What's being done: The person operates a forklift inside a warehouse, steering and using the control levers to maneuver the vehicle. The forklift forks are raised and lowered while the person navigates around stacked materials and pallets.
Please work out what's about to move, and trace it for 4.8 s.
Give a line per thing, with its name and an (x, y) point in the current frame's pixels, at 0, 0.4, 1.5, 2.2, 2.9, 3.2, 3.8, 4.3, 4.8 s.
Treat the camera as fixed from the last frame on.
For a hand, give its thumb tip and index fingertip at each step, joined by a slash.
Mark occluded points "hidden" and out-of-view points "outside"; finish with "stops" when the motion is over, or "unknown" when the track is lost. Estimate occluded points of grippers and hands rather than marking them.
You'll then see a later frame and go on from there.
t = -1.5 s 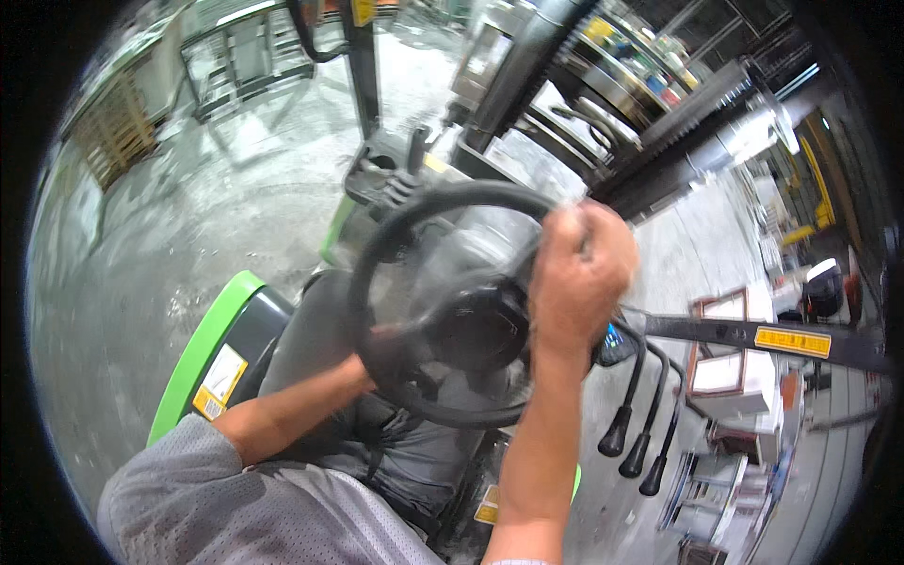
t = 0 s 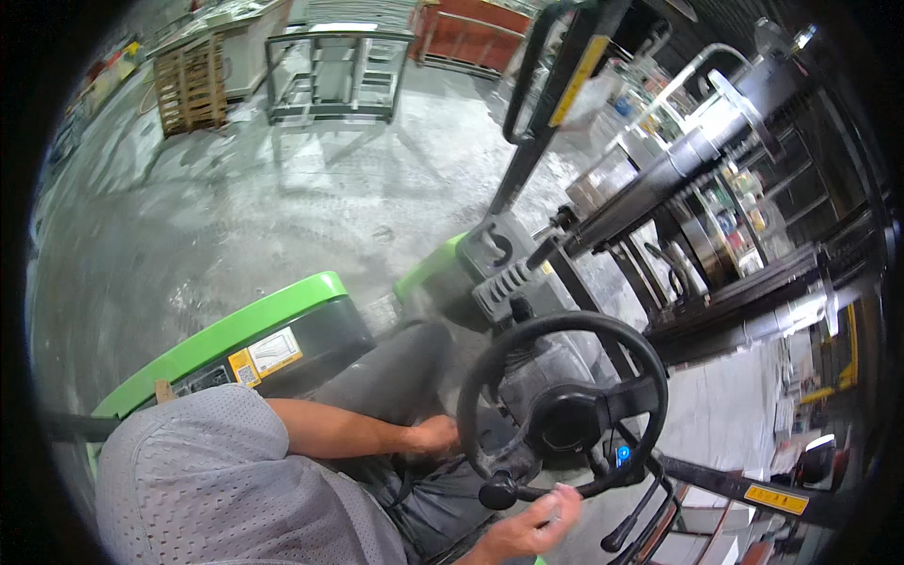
black steering wheel: (564, 407) (564, 407) (564, 407) (564, 407) (564, 407) (564, 407) (649, 278) (657, 220) (655, 255)
black hydraulic control lever: (619, 534) (666, 472) (746, 341) (749, 306) (744, 289) (653, 436) stops
left hand: (459, 430)/(457, 438) (506, 400)/(499, 410) (580, 320)/(577, 327) (614, 291)/(608, 297) (638, 270)/(637, 272) (626, 276)/(629, 278) (605, 250)/(606, 252) (606, 211)/(603, 213) (620, 235)/(619, 238)
right hand: (556, 498)/(556, 495) (679, 463)/(682, 463) (754, 331)/(751, 336) (755, 299)/(753, 306) (748, 283)/(747, 291) (727, 258)/(730, 262) (686, 210)/(687, 207) (682, 143)/(684, 145) (670, 173)/(673, 171)

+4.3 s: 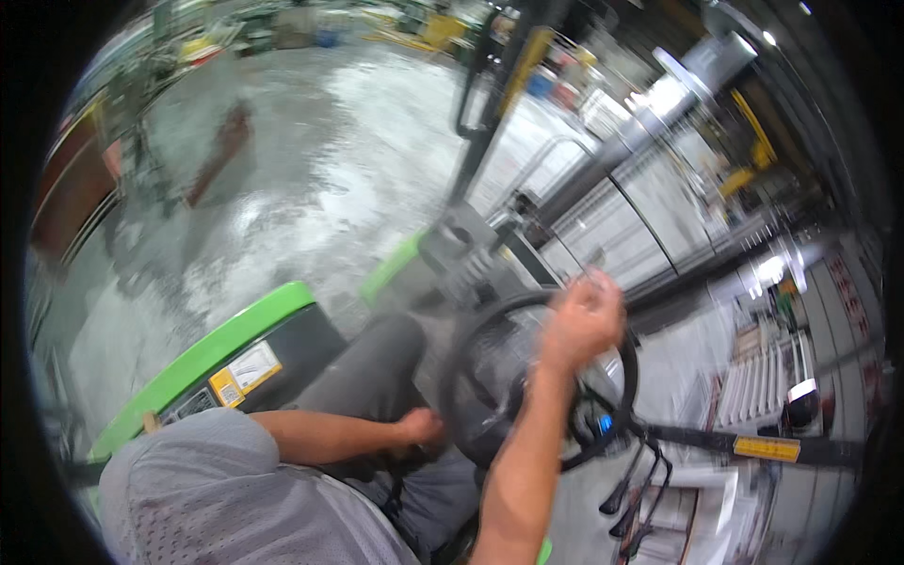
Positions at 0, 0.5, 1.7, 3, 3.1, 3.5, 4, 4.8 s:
black steering wheel: (538, 381) (622, 403) (702, 396) (704, 340) (706, 338) (700, 333) (704, 336) (710, 343)
left hand: (431, 430)/(428, 428) (477, 439)/(477, 438) (543, 430)/(545, 420) (612, 384)/(607, 385) (619, 380)/(614, 382) (616, 376)/(610, 375) (629, 374)/(626, 373) (632, 382)/(630, 384)
right hand: (586, 278)/(590, 272) (556, 414)/(566, 408) (741, 356)/(743, 354) (705, 379)/(709, 377) (706, 375)/(709, 372) (713, 367)/(714, 364) (704, 370)/(708, 369) (683, 341)/(687, 338)

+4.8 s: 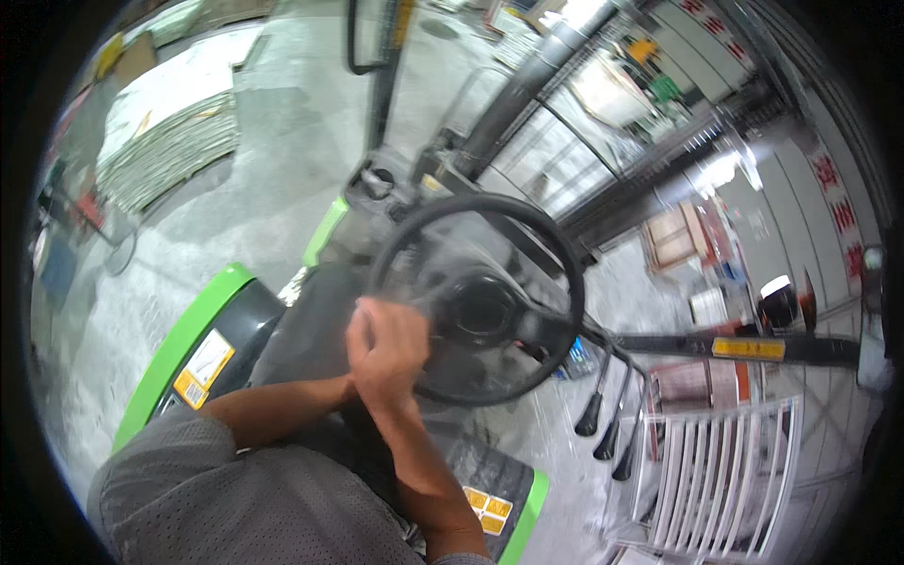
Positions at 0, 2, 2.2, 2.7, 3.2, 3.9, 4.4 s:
black steering wheel: (476, 299) (475, 175) (477, 187) (473, 202) (469, 200) (472, 209) (445, 179)
left hand: (407, 378)/(406, 381) (430, 110)/(418, 127) (430, 110)/(417, 128) (425, 114)/(413, 135) (421, 111)/(410, 133) (421, 114)/(406, 135) (402, 130)/(393, 149)
right hand: (365, 314)/(366, 305) (588, 167)/(587, 175) (585, 214)/(578, 223) (538, 277)/(534, 279) (526, 282)/(516, 284) (590, 267)/(577, 271) (381, 116)/(390, 110)

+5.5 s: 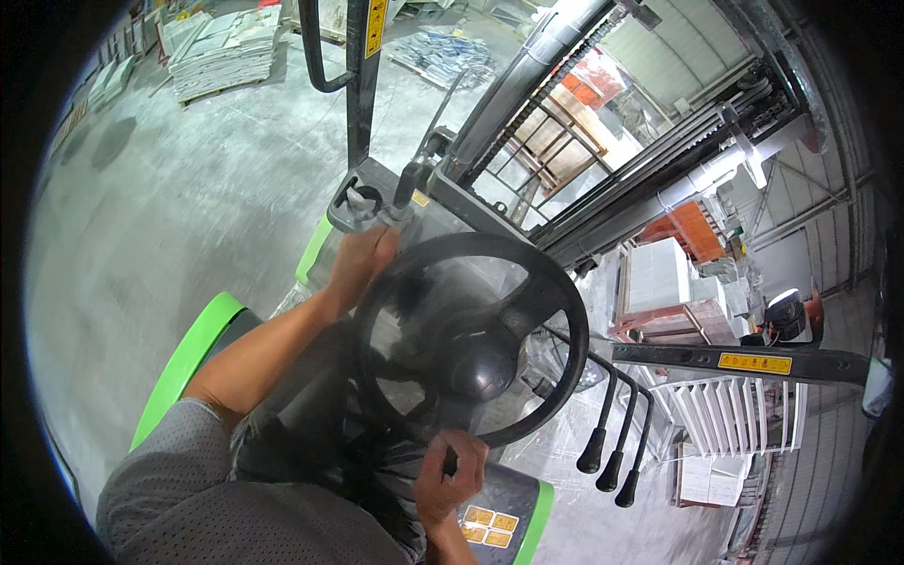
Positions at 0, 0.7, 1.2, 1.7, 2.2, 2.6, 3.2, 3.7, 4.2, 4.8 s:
black steering wheel: (470, 342) (463, 314) (478, 295) (484, 283) (488, 270) (498, 262) (511, 256) (517, 250) stops
black hydraulic control lever: (592, 452) (592, 452) (592, 452) (592, 452) (592, 452) (592, 452) (592, 452) (592, 452) (592, 452) (637, 342)
left hand: (394, 230)/(385, 248) (393, 218)/(384, 232) (401, 204)/(389, 223) (415, 198)/(405, 209) (420, 196)/(411, 205) (430, 190)/(424, 203) (446, 184)/(434, 195) (456, 190)/(445, 195) (457, 191)/(447, 198) (454, 187)/(444, 203)
right hand: (421, 438)/(430, 431) (361, 251)/(369, 239) (377, 232)/(387, 219) (471, 181)/(477, 174) (463, 176)/(471, 170) (428, 192)/(434, 184) (414, 242)/(421, 232) (424, 239)/(433, 230) (445, 251)/(456, 239) (639, 345)/(643, 347)

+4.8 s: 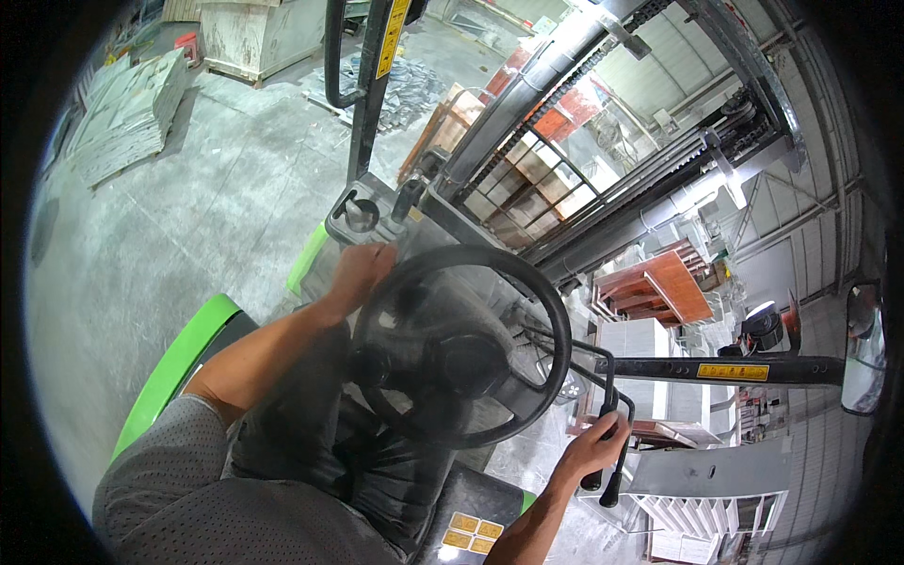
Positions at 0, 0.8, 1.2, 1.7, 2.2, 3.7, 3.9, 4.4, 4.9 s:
black hydraulic control lever: (606, 421) (586, 450) (570, 458) stops
black hydraulic control lever: (593, 477) (593, 477) (596, 467) (572, 492) (568, 493) stops
left hand: (391, 249)/(382, 265) (375, 254)/(370, 269) stops
right hand: (610, 417)/(614, 416) (595, 440)/(601, 437) (596, 446)/(596, 450) (572, 479)/(578, 473) (565, 483)/(572, 475) (563, 479)/(566, 475) stops

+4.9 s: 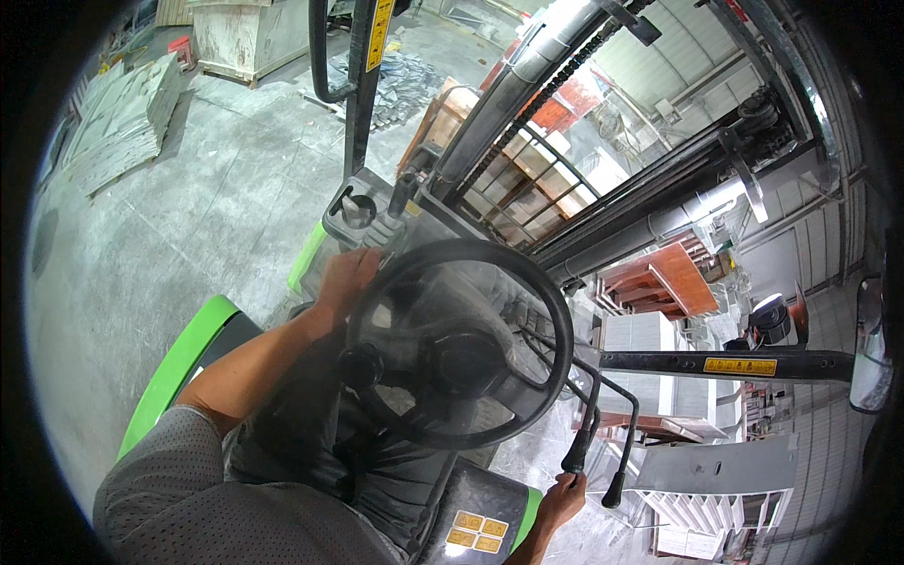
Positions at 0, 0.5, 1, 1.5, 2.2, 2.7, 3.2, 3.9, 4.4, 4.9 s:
black steering wheel: (458, 346) (458, 346) (458, 346) (458, 346) (458, 346) (458, 346) (479, 353) (491, 360) (485, 391) (449, 434)
black hydraulic control lever: (576, 452) (576, 452) (580, 451) (565, 461) (573, 457) (611, 441) (581, 482) stops
black hydraulic control lever: (569, 486) (572, 485) (604, 479) stops
left hand: (376, 250)/(372, 266) (374, 251)/(371, 266) (375, 256)/(375, 264) (373, 250)/(370, 269) (394, 266)/(386, 267) (420, 279)/(416, 289) (397, 293)/(393, 284) (403, 288)/(397, 295) (398, 306)/(393, 321) (380, 325)/(379, 328)
right hand: (571, 474)/(570, 472) (574, 472)/(579, 468) (590, 440)/(591, 429) (574, 453)/(574, 440) (582, 449)/(583, 437) (624, 422)/(638, 414) (363, 350)/(363, 329) (587, 322)/(591, 321) (481, 470)/(482, 470) (382, 357)/(383, 355)

